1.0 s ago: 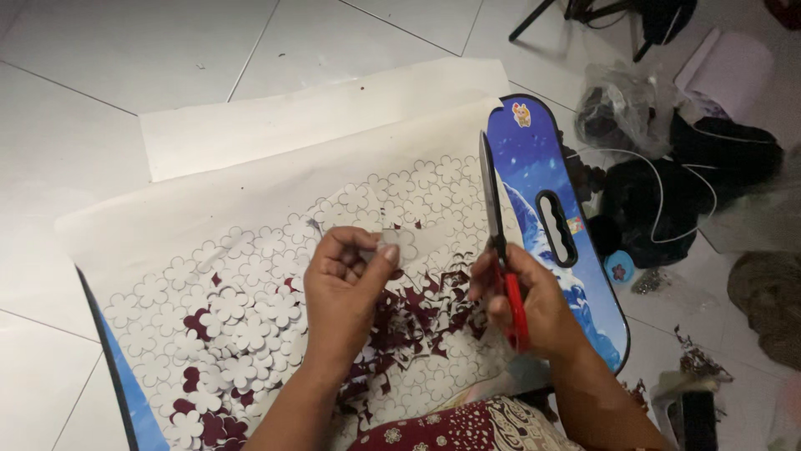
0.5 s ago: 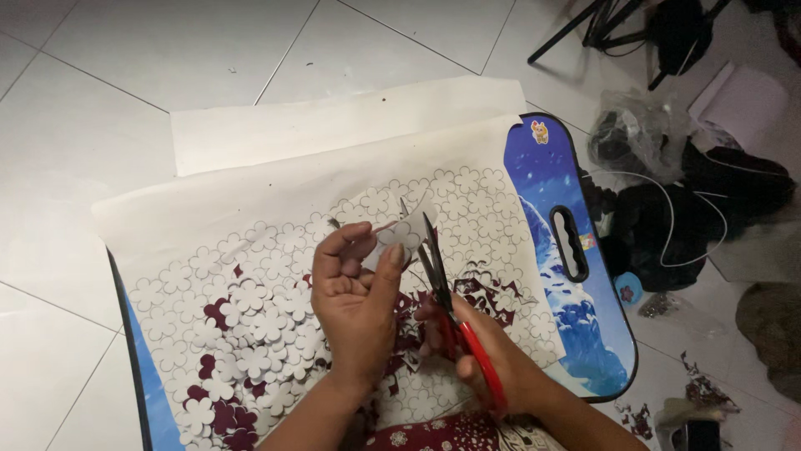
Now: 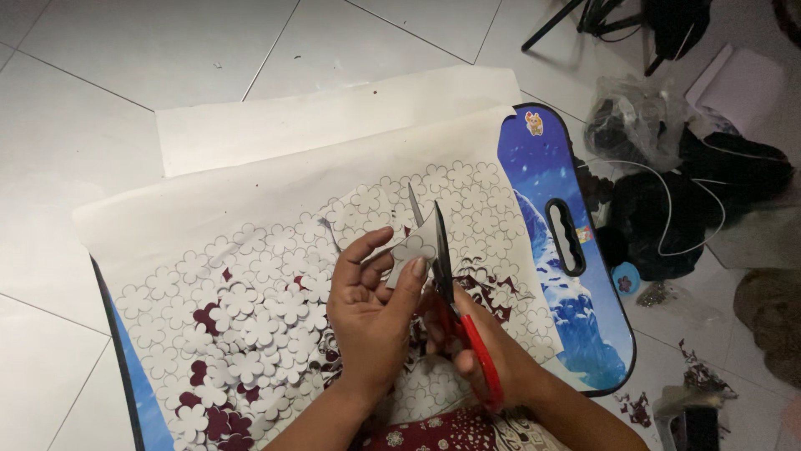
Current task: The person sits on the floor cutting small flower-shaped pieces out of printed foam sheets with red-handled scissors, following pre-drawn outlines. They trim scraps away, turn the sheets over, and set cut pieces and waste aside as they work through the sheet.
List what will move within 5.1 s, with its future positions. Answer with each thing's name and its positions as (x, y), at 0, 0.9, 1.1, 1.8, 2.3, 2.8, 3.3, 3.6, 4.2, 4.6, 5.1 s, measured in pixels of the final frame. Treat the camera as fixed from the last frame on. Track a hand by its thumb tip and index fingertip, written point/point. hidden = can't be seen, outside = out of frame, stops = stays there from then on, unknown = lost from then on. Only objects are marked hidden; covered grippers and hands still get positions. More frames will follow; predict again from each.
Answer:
red-handled scissors: (449, 302) (456, 300) (458, 302) (465, 310) (466, 311) (463, 311) (462, 313) (461, 303) (460, 306) (460, 302) (470, 304)
small white foam piece with flower outline: (416, 248) (415, 253) (416, 254) (425, 271) (426, 269) (415, 268) (412, 267) (431, 267) (442, 270) (442, 268) (445, 279)
left hand: (414, 267)/(390, 231) (415, 268)/(395, 233) (414, 268)/(398, 233) (424, 283)/(407, 233) (420, 280)/(393, 222) (409, 270)/(383, 216) (405, 266)/(386, 226) (423, 272)/(408, 242) (441, 279)/(431, 266) (439, 278)/(427, 260) (442, 288)/(431, 261)
right hand: (472, 352)/(422, 288) (491, 349)/(440, 330) (494, 348)/(445, 333) (503, 350)/(437, 307) (501, 357)/(462, 341) (494, 364)/(470, 348) (489, 364)/(474, 349) (491, 350)/(438, 318) (487, 355)/(424, 301) (488, 355)/(429, 310) (509, 351)/(437, 294)

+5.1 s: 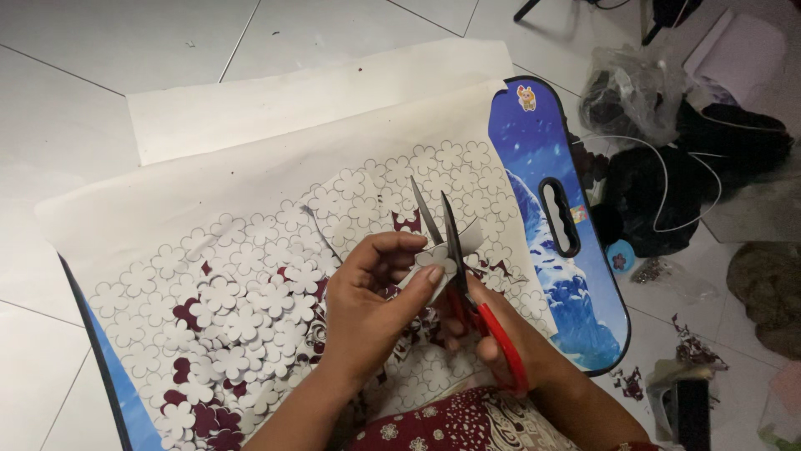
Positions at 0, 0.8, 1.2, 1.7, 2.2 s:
small white foam piece with flower outline: (436, 264) (422, 258) (409, 253) (409, 249) (414, 257)
left hand: (433, 274)/(421, 246) (413, 260)/(400, 231) (402, 250)/(381, 216) (422, 261)/(375, 200) (428, 270)/(394, 206)
right hand: (501, 338)/(429, 279) (500, 336)/(460, 329) (492, 341)/(460, 332) (494, 342)/(431, 289) (496, 341)/(440, 293)

